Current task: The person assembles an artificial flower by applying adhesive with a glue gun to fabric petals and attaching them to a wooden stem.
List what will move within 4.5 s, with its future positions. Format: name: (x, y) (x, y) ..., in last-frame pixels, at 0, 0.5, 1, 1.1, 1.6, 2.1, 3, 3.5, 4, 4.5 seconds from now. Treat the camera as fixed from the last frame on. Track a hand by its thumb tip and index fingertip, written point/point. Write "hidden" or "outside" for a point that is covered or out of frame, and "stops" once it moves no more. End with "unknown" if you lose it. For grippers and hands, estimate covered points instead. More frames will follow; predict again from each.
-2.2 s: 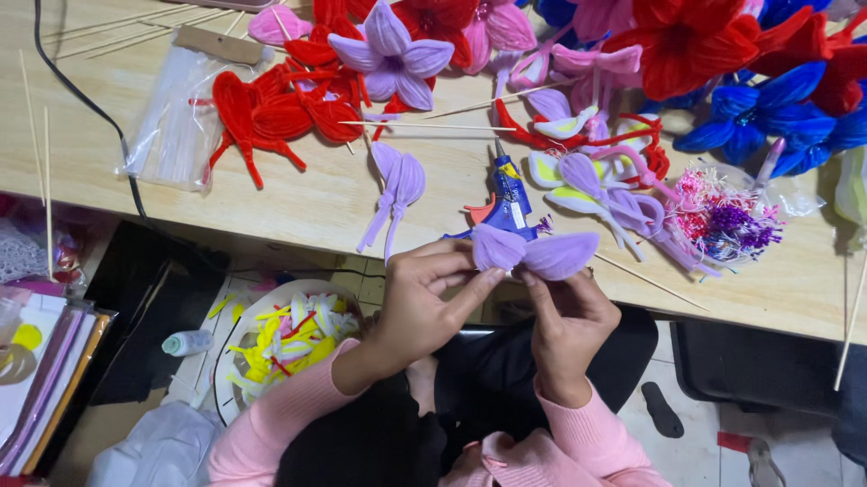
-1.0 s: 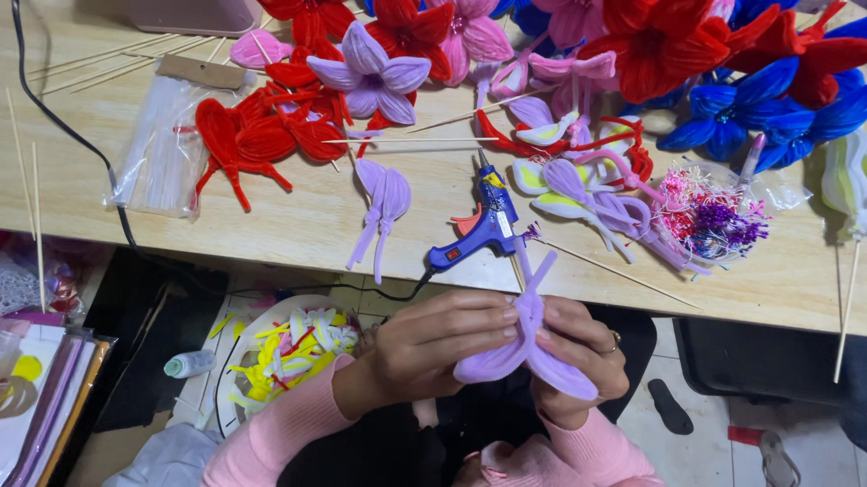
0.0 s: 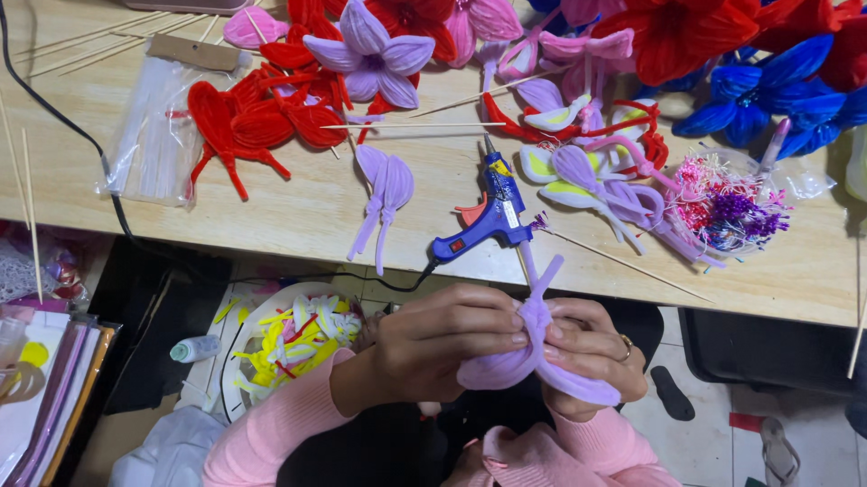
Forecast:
joined pair of lavender petals: (535, 352) (532, 290) (528, 263) (528, 261) (526, 263) (531, 270) (538, 279) (520, 277) (529, 273) (535, 273)
left hand: (492, 364)/(522, 345) (511, 306)/(496, 287) (508, 292)/(500, 283) (509, 292)/(502, 283) (508, 292)/(503, 291) (513, 298)/(507, 297) (517, 306)/(505, 297) (518, 311)/(509, 298) (512, 300)/(506, 302) (510, 294)/(505, 291)
right hand: (564, 361)/(548, 353) (539, 319)/(542, 303) (517, 295)/(538, 275) (518, 291)/(541, 272) (518, 294)/(536, 278) (528, 296)/(543, 279) (523, 301)/(539, 315) (524, 310)/(535, 307) (520, 301)/(529, 288) (522, 301)/(519, 293)

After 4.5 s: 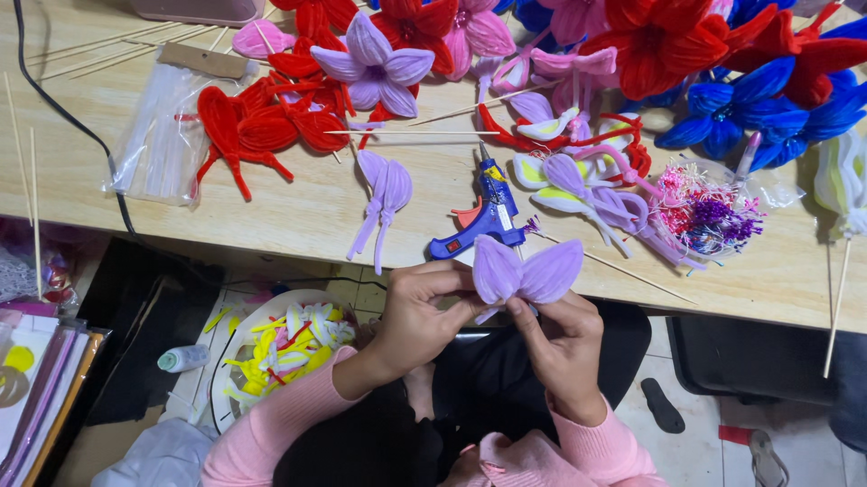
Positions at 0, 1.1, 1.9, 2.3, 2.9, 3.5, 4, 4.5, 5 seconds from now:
joined pair of lavender petals: (524, 275) (529, 275) (503, 275) (502, 268) (508, 279) (509, 283) (503, 333) (514, 341) (524, 345)
left hand: (501, 294)/(496, 290) (506, 302)/(491, 310) (482, 278)/(468, 312) (482, 269)/(480, 290) (487, 275)/(499, 256) (481, 273)/(486, 268) (524, 304)/(523, 306) (523, 355)/(524, 322) (528, 368)/(528, 322)
right hand: (512, 303)/(509, 295) (513, 294)/(515, 303) (493, 298)/(491, 302) (496, 288)/(492, 293) (499, 298)/(496, 301) (503, 306)/(499, 309) (502, 348)/(502, 358) (510, 365)/(505, 366) (527, 373)/(519, 381)

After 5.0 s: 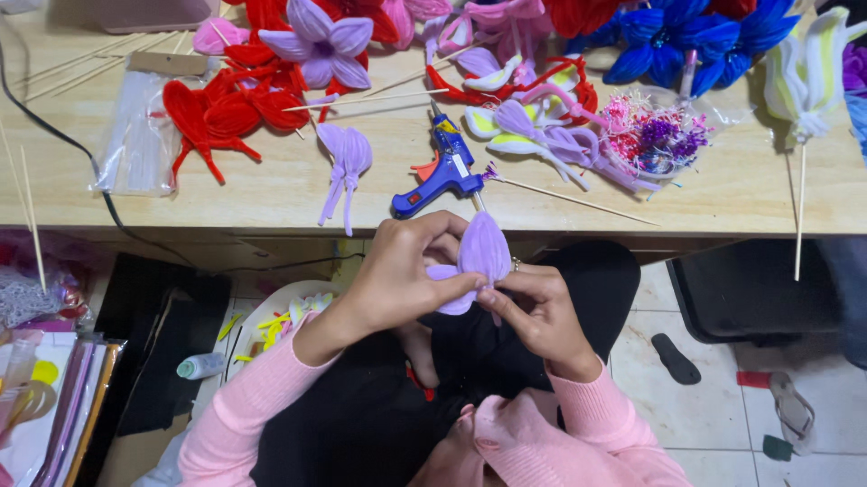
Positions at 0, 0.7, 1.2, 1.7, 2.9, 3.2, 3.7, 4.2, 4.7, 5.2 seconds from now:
left hand: (479, 281)/(476, 241) (478, 280)/(484, 226) (479, 286)/(485, 240) (471, 284)/(471, 254) (474, 272)/(474, 227) (471, 277)/(473, 227) (473, 266)/(474, 222) (472, 267)/(472, 235) (476, 270)/(478, 238) (475, 252)/(474, 216)
right hand: (485, 292)/(480, 302) (484, 294)/(481, 311) (483, 295)/(483, 316) (478, 290)/(476, 306) (478, 278)/(483, 300) (477, 281)/(485, 306) (485, 273)/(486, 292) stops

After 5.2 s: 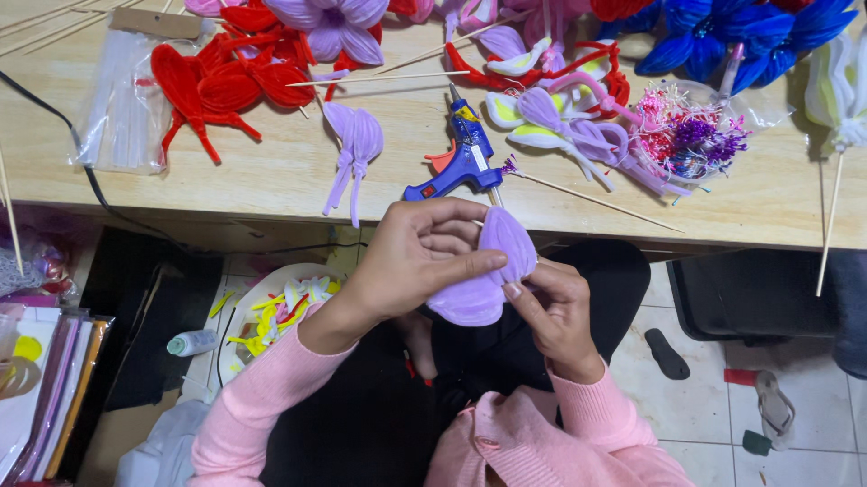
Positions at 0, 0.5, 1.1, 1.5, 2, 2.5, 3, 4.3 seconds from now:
joined pair of lavender petals: (490, 271) (509, 247) (542, 220) (556, 206) (568, 193) (570, 190) (556, 190) (573, 182)
blue hot glue gun: (469, 156) (469, 156) (469, 156) (470, 153) (422, 198) (499, 234) (508, 255) (512, 239)
left hand: (502, 261)/(501, 220) (479, 276)/(492, 225) (371, 200)/(334, 160) (472, 199)/(451, 144) (456, 234)/(426, 213) (518, 266)/(480, 244) (515, 270)/(484, 251) (524, 251)/(480, 243)
right hand: (508, 283)/(503, 298) (547, 248)/(525, 257) (539, 238)/(541, 229) (558, 224)/(557, 218) (566, 218)/(576, 209) (561, 215)/(572, 202) (573, 201)/(567, 202) (579, 196)/(582, 199)

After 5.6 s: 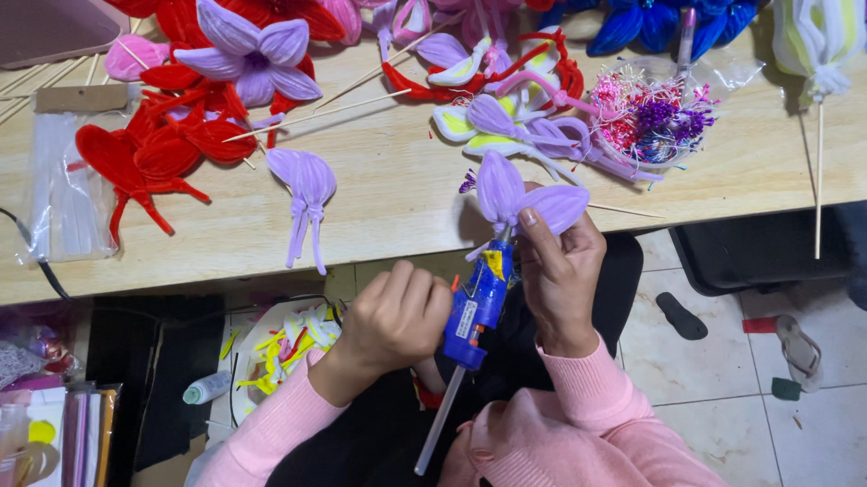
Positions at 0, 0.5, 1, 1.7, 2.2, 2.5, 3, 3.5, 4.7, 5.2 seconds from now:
joined pair of lavender petals: (523, 203) (559, 191) (518, 216) (465, 252) (465, 250) (470, 254) (472, 260) (476, 259) (469, 262) (474, 273)
blue hot glue gun: (474, 306) (413, 263) (402, 200) (375, 216) stops
left hand: (438, 285)/(433, 290) (424, 267)/(398, 260) (421, 245)/(399, 207) (465, 296)/(462, 275) (462, 288)/(459, 275) (458, 290)/(456, 285) (448, 289)/(450, 290) (442, 283)/(443, 279) (441, 286)/(433, 282) (447, 291)/(438, 296)
right hand: (526, 206)/(534, 207) (567, 198)/(575, 200) (525, 216)/(532, 204) (451, 253)/(468, 250) (440, 262)/(462, 262) (446, 267)/(460, 249) (450, 271)/(459, 248) (457, 274)/(463, 255) (452, 281)/(450, 258) (450, 286)/(446, 277)

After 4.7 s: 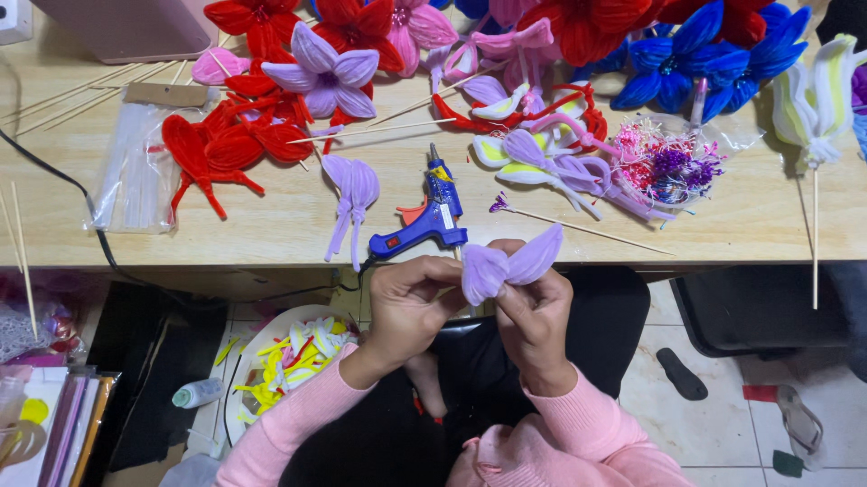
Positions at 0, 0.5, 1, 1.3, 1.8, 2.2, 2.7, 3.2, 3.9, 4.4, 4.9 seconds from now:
joined pair of lavender petals: (508, 266) (514, 275) (490, 250) (488, 247) (494, 270) (500, 273) (486, 286) (476, 289) (468, 314) (464, 304) (500, 264)
left hand: (479, 287)/(474, 281) (487, 289)/(480, 291) (473, 279)/(459, 267) (478, 281)/(463, 269) (473, 283)/(472, 284) (474, 282)/(471, 287) (460, 318)/(472, 257) (473, 289)/(472, 278) (474, 279)/(474, 272) (465, 260)/(474, 258) (488, 284)/(479, 277)
right hand: (492, 280)/(490, 262) (491, 284)/(487, 277) (484, 275)/(485, 266) (494, 275)/(499, 258) (494, 288)/(502, 285) (494, 294)/(503, 292) (485, 305)/(481, 294) (478, 302)/(477, 309) (481, 321)/(495, 321) (475, 315)/(487, 305) (504, 283)/(521, 282)

